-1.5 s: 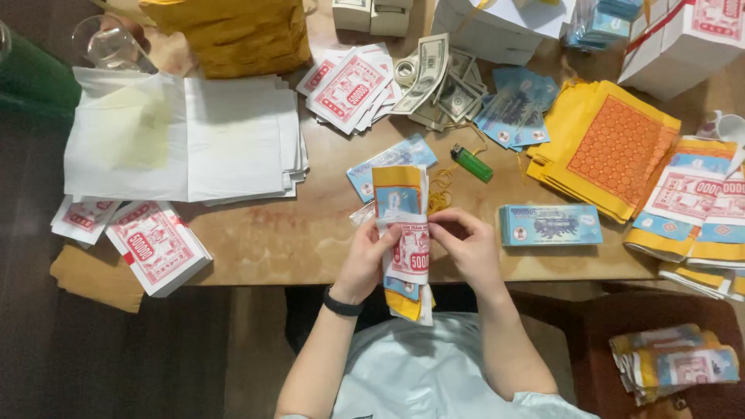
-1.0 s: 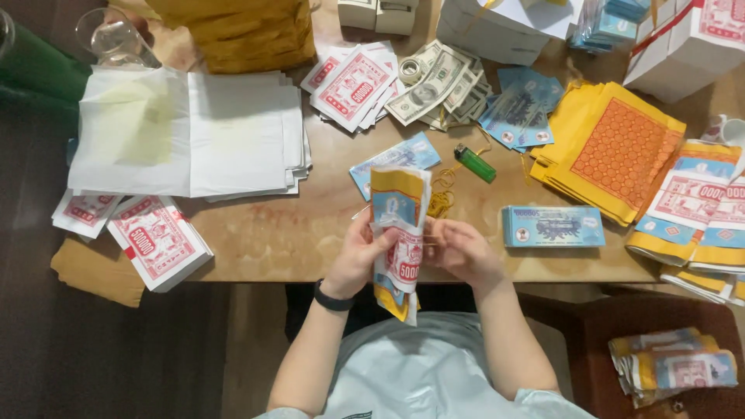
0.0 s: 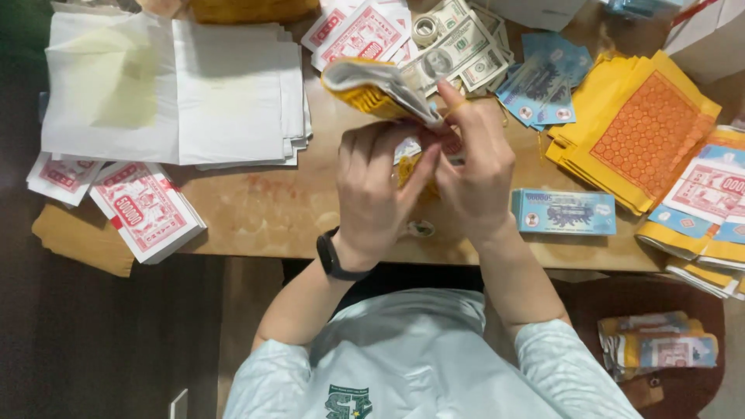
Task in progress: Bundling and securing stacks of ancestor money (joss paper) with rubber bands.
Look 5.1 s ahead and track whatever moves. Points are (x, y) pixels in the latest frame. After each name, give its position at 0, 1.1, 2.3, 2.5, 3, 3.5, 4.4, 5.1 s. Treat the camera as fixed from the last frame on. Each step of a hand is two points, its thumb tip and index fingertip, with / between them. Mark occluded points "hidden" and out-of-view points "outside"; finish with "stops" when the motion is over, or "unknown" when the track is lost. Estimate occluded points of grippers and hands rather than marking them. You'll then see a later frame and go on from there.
banded joss paper bundle: (393, 114) (441, 110) (395, 143) (394, 141) (408, 150) (396, 146) (443, 117) (711, 255)
left hand: (431, 152)/(416, 128) (389, 100)/(376, 70) (359, 119)/(425, 118) (372, 120)/(411, 97) (398, 145)/(417, 103) (368, 125)/(426, 114) (416, 139)/(407, 103) (425, 184)/(433, 178)
right hand: (437, 139)/(448, 85) (462, 110)/(469, 85) (409, 134)/(417, 123) (403, 165)/(402, 145) (435, 125)/(427, 119) (443, 122)/(428, 98) (465, 114)/(459, 90) outside

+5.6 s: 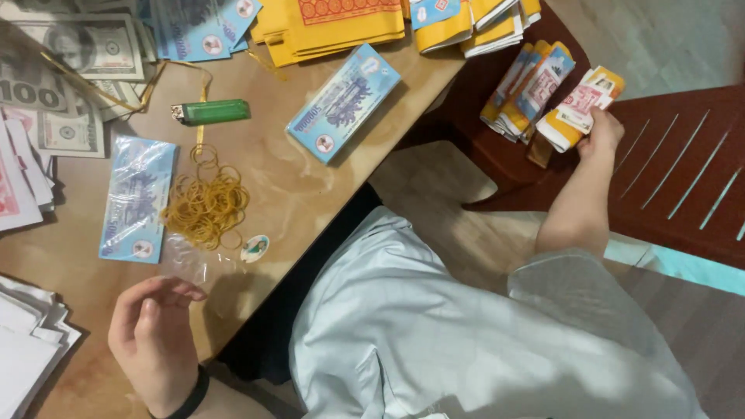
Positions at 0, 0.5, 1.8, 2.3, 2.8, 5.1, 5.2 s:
banded joss paper bundle: (581, 107) (546, 82) hidden hidden hidden (499, 126) (499, 126)
left hand: (150, 306)/(164, 287) (143, 303)/(159, 293) outside unknown
right hand: (592, 104)/(592, 99) (554, 86)/(562, 76) unknown

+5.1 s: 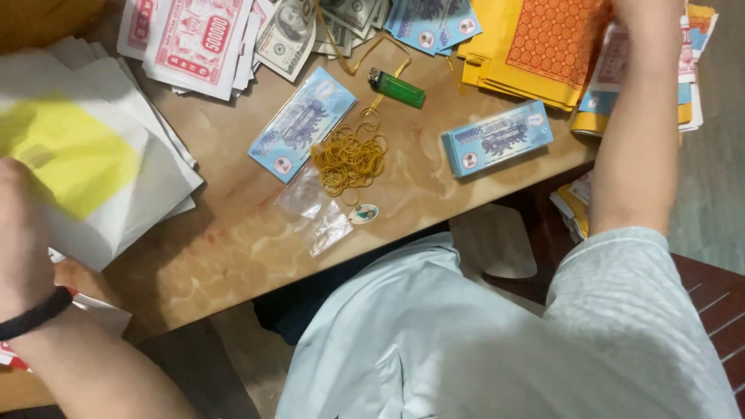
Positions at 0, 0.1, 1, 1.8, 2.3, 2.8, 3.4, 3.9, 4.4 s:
white joss sheets with yellow square: (64, 157) (64, 154) (17, 163) (55, 165) (64, 158) (37, 103) (266, 207) (279, 157) (308, 127)
yellow joss sheet with orange pattern: hidden hidden outside outside hidden hidden (289, 138) (374, 122) hidden
left hand: (11, 172)/(37, 166) (19, 178)/(49, 183) outside (120, 149)/(72, 126) (133, 159)/(104, 136) (73, 156)/(65, 132) (211, 159)/(221, 105) (323, 185)/(338, 147) (236, 179)/(186, 141)

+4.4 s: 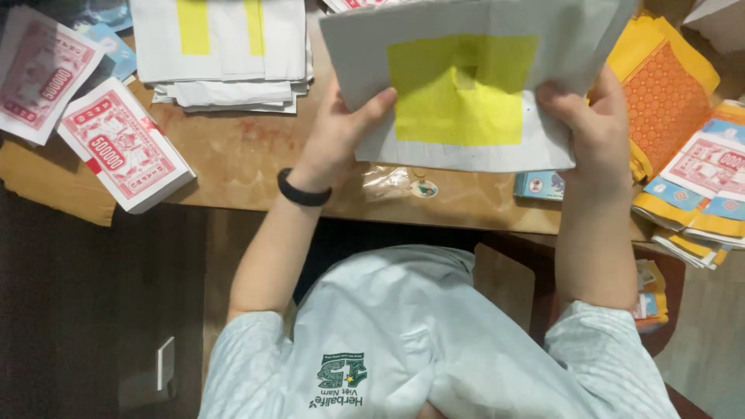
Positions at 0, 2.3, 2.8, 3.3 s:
white joss sheets with yellow square: (463, 88) (394, 114) (388, 101) (443, 130)
yellow joss sheet with orange pattern: hidden (354, 96) (348, 96) (411, 119)
left hand: (387, 95)/(364, 47) (354, 92)/(352, 70) (351, 94)/(348, 70) (411, 104)/(415, 83)

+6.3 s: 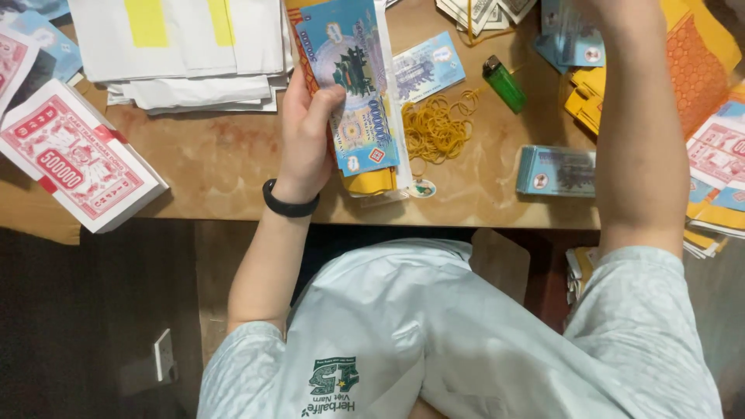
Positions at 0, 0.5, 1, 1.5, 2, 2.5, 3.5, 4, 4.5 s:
white joss sheets with yellow square: (393, 105) (408, 100) (428, 103) (440, 28) (437, 46) (397, 61) (320, 91) (310, 106) hidden
yellow joss sheet with orange pattern: (367, 177) (394, 100) (392, 103) (425, 68) (415, 68) (377, 80) (337, 158) (321, 175) (334, 174)
blue joss banknote: (352, 87) (370, 88) (384, 101) (428, 112) (411, 95) (374, 80) (256, 95) (252, 105) (320, 109)
imitation 100 dollar note: hidden (477, 62) (444, 60) hidden hidden hidden hidden hidden hidden
left hand: (338, 90)/(339, 54) (353, 91)/(358, 41) (367, 108)/(367, 46) (405, 129)/(385, 59) (385, 103)/(377, 43) (372, 92)/(354, 42) (234, 80)/(231, 54) (225, 84)/(226, 62) (294, 48)/(301, 36)

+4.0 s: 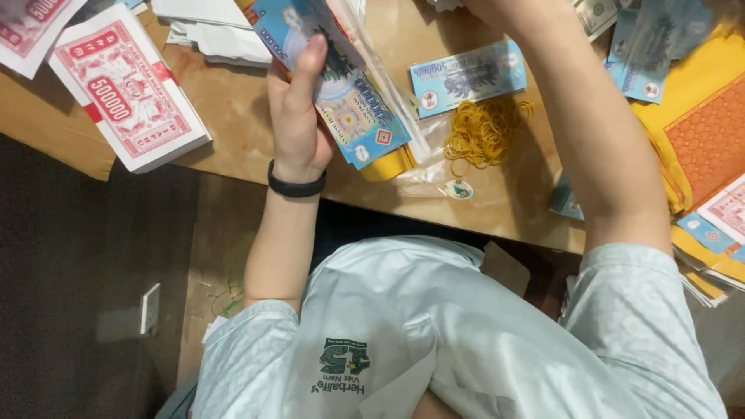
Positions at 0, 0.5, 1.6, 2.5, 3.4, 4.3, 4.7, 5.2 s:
yellow joss sheet with orange pattern: (384, 161) (398, 162) (435, 137) (444, 153) (439, 157) (463, 160) (415, 148) (420, 163)
blue joss banknote: (332, 76) (399, 92) (431, 103) (434, 126) (428, 133) (471, 134) (416, 116) (423, 132)
red and white 500000 joss note: hidden (477, 57) (469, 33) (485, 51) (446, 63) (512, 72) (432, 43) (442, 57)
left hand: (312, 47)/(315, 25) (393, 25)/(398, 13) (414, 17)/outside (420, 22)/(411, 4) (427, 34)/(411, 13) (487, 81)/(480, 46) (417, 43)/(419, 15) (425, 56)/(432, 19)

